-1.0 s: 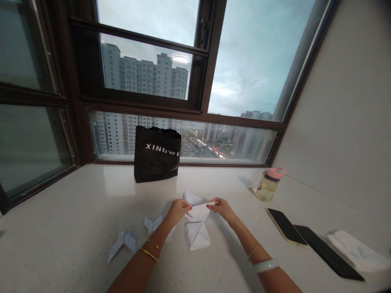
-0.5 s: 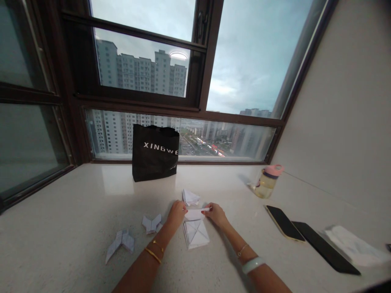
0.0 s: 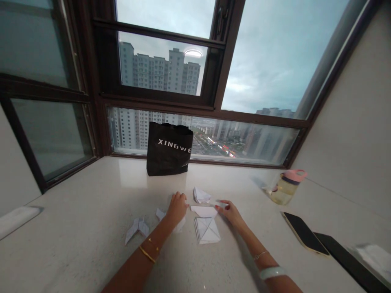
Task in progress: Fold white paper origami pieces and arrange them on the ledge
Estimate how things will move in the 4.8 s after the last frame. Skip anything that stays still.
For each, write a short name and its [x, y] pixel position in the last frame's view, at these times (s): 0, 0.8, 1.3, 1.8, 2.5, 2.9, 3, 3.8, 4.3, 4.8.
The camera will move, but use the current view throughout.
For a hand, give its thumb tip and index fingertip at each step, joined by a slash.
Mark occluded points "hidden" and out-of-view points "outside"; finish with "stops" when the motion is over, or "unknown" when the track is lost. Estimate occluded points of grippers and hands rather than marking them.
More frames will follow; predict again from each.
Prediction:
white origami butterfly: [137, 228] [137, 228] [137, 228] [137, 228] [138, 231] [144, 238] [153, 242] [171, 230] hidden hidden
white origami butterfly: [161, 215] [164, 220] [171, 222] [172, 232] hidden hidden hidden hidden hidden hidden
white origami butterfly: [180, 225] [180, 218] [185, 219] [179, 237] [196, 236] [204, 243] [198, 241] [186, 229] [190, 250] [213, 254]
left hand: [186, 206]/[186, 201] [160, 218]/[162, 210] [169, 233]/[167, 224] [169, 244]/[179, 235] [148, 225]/[149, 216] [152, 228]/[154, 219] [161, 228]/[161, 221] [175, 221]/[173, 227] [188, 239]/[182, 242] unknown
right hand: [219, 204]/[221, 202] [179, 228]/[180, 223] [187, 219]/[187, 220] [182, 241]/[172, 222] [195, 241]/[200, 238] [203, 248]/[206, 244] [198, 245]/[201, 239] [183, 234]/[187, 243] [197, 246]/[209, 228] [222, 256]/[219, 257]

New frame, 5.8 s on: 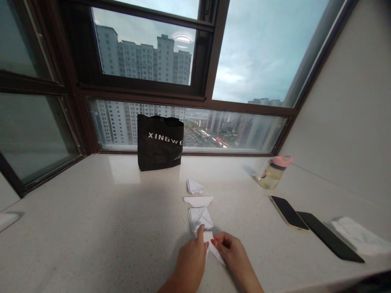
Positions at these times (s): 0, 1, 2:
left hand: [205, 244]/[203, 228] [180, 237]/[182, 237] [161, 246]/[167, 229]
right hand: [211, 241]/[211, 244] [204, 240]/[201, 232] [170, 253]/[163, 233]

